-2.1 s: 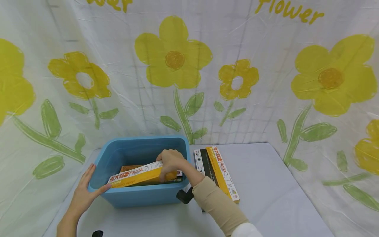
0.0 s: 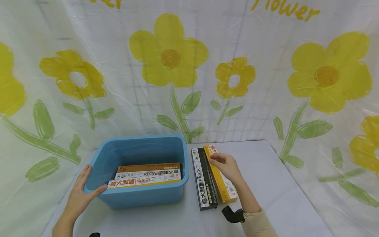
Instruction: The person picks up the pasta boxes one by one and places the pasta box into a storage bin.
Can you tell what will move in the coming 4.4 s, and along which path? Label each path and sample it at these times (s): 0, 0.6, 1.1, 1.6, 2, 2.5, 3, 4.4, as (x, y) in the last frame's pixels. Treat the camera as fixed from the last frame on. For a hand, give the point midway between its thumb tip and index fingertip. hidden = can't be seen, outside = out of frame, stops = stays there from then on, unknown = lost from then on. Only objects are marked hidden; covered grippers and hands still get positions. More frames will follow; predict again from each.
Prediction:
yellow and white pasta box: (219, 174) (219, 174) (219, 170) (220, 168) (220, 168) (223, 165) (227, 160) (216, 145)
right hand: (207, 159) (228, 180) (226, 191) (225, 189) (226, 188) (229, 183) (235, 176) (234, 160)

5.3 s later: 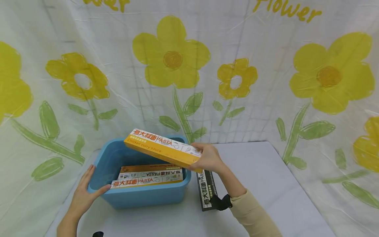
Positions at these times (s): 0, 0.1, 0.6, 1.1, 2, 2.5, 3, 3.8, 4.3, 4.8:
yellow and white pasta box: (164, 149) (161, 151) (153, 156) (154, 162) (150, 164) (144, 165) (148, 167) stops
black and white pasta box: (205, 182) (205, 182) (205, 182) (205, 182) (205, 182) (205, 182) (205, 182) (205, 182) (205, 182) (204, 174)
right hand: (186, 156) (183, 158) (174, 157) (168, 157) (161, 158) (154, 160) (155, 157) (189, 138) (210, 168) (208, 187)

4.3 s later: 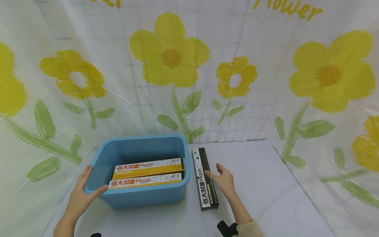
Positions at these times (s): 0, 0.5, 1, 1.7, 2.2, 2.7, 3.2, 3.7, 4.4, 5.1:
black and white pasta box: (204, 178) (204, 177) (204, 176) (204, 177) (205, 175) (209, 170) (216, 161) (216, 152) (196, 151) (174, 157)
right hand: (209, 167) (207, 187) (202, 193) (204, 193) (206, 192) (209, 186) (217, 177) (223, 168) (213, 162) (196, 163)

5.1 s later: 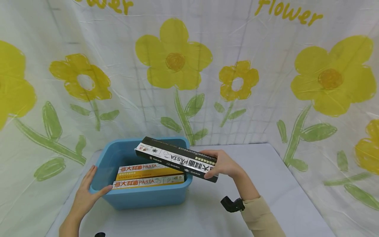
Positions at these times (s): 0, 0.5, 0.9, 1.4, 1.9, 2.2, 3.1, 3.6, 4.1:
black and white pasta box: (177, 159) (168, 165) (162, 166) (154, 170) (148, 175) (147, 177) (146, 179) stops
right hand: (199, 164) (189, 167) (182, 165) (173, 166) (162, 169) (158, 172) (160, 173) (160, 178) unknown

